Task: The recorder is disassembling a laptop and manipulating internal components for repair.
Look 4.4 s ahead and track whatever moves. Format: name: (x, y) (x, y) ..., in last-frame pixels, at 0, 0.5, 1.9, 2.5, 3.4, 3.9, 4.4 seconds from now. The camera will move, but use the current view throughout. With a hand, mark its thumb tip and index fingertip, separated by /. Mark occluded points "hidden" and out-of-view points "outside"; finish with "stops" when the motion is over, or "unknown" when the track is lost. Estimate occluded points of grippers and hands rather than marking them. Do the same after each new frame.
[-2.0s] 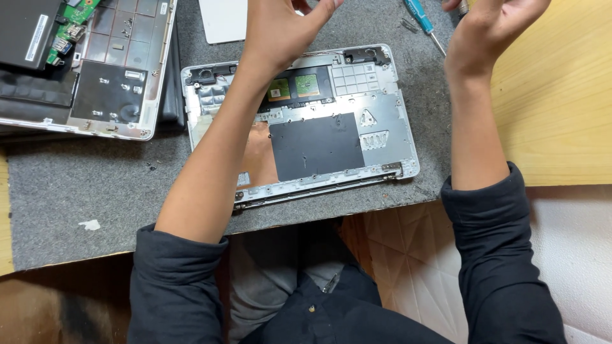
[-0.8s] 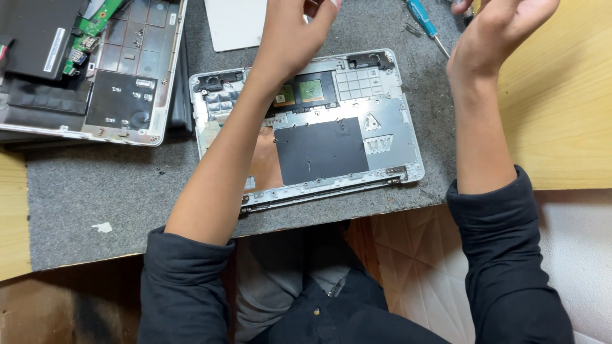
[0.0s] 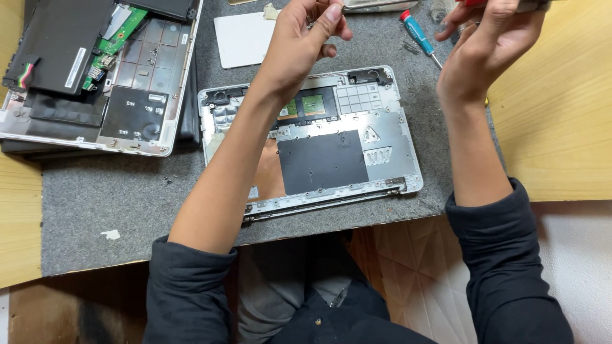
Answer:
red and black screwdriver: (469, 2) (469, 1) (425, 30) (433, 26) (466, 8) (468, 3) (466, 2)
tiny metal screw: hidden (340, 4) (355, 68) (356, 62) hidden hidden hidden
left hand: (335, 8)/(342, 15) (337, 5)/(341, 12) (350, 72)/(349, 67) (352, 62)/(353, 58) (354, 48)/(347, 52) (340, 105)/(340, 101) (336, 101)/(342, 101)
right hand: (507, 4)/outside (494, 9)/outside (435, 15)/(435, 20) (448, 13)/(446, 12) outside (494, 2)/outside (492, 4)/outside

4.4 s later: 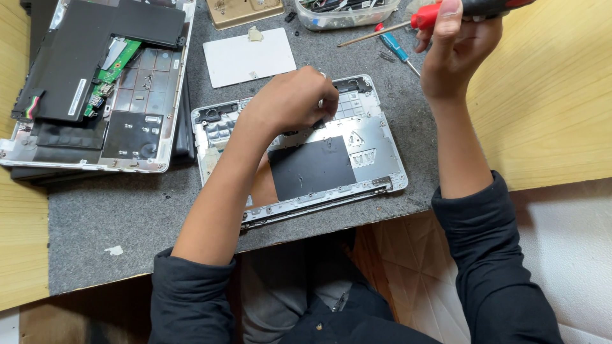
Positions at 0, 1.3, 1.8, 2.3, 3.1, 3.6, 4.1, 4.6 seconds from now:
red and black screwdriver: (427, 16) (455, 13) (448, 12) (434, 9) (386, 42) stops
tiny metal screw: hidden (325, 27) (322, 27) (317, 29) (334, 91) (334, 94) (334, 95) hidden
left hand: (320, 114)/(326, 113) (324, 37)/(310, 33) (321, 35)/(317, 28) (319, 40)/(313, 24) (322, 84)/(313, 71) (324, 84)/(315, 71) (330, 93)/(330, 89) (324, 91)/(321, 101)
right hand: (449, 17)/(445, 12) (490, 22)/(466, 15) (475, 24)/(457, 14) (460, 14)/(447, 8) (395, 19)/(394, 42) (386, 26)/(388, 44) (386, 26)/(393, 47) (390, 23)/(397, 45)

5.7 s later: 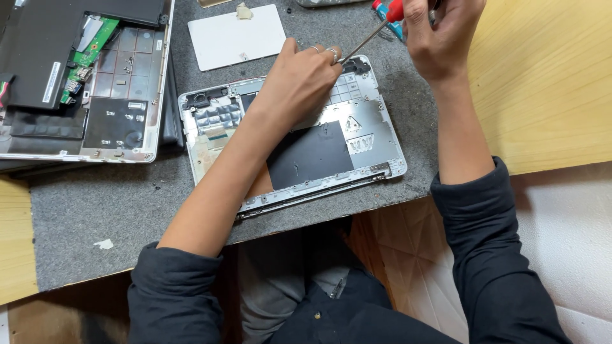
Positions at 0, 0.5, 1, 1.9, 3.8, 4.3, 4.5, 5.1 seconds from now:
red and black screwdriver: (396, 11) (401, 10) (400, 14) (392, 16) hidden hidden hidden (346, 8)
left hand: (324, 72)/(324, 77) (323, 77)/(322, 79) (319, 79)/(318, 78) (318, 83)/(318, 82) (349, 50)/(342, 48) (347, 49)/(347, 33) (339, 48)/(338, 34) (341, 46)/(342, 32)
right hand: outside/(417, 18) outside/(421, 17) outside/(415, 24) outside/(405, 25) unknown

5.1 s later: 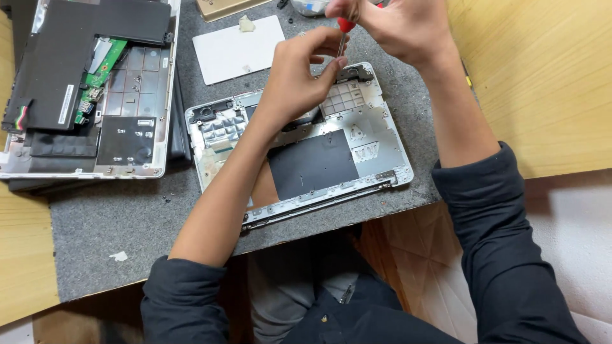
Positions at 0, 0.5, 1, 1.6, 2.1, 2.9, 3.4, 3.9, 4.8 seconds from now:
red and black screwdriver: (346, 22) (345, 24) (350, 15) (359, 24) (325, 34) (351, 28) hidden hidden hidden
left hand: (343, 57)/(344, 44) (329, 63)/(352, 57) (348, 59)/(347, 33) (330, 62)/(359, 51) (325, 58)/(326, 40) (205, 42)/(197, 55) (237, 87)/(236, 85) (260, 49)/(256, 50) (243, 20)/(249, 42)
right hand: (351, 1)/(340, 14) (359, 24)/(363, 25) (334, 31)/(355, 13) (368, 22)/(361, 11) (334, 24)/(331, 32) outside/(396, 14) unknown

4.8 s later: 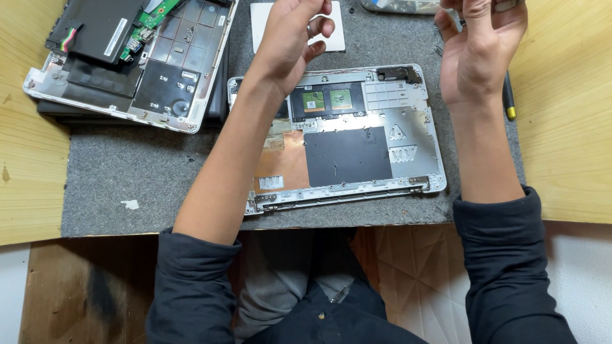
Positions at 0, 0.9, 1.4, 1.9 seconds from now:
left hand: outside/(321, 15) outside/(325, 21) (324, 6)/(322, 17) (335, 19)/(330, 30)
right hand: outside/(469, 13) (456, 6)/(466, 12) unknown

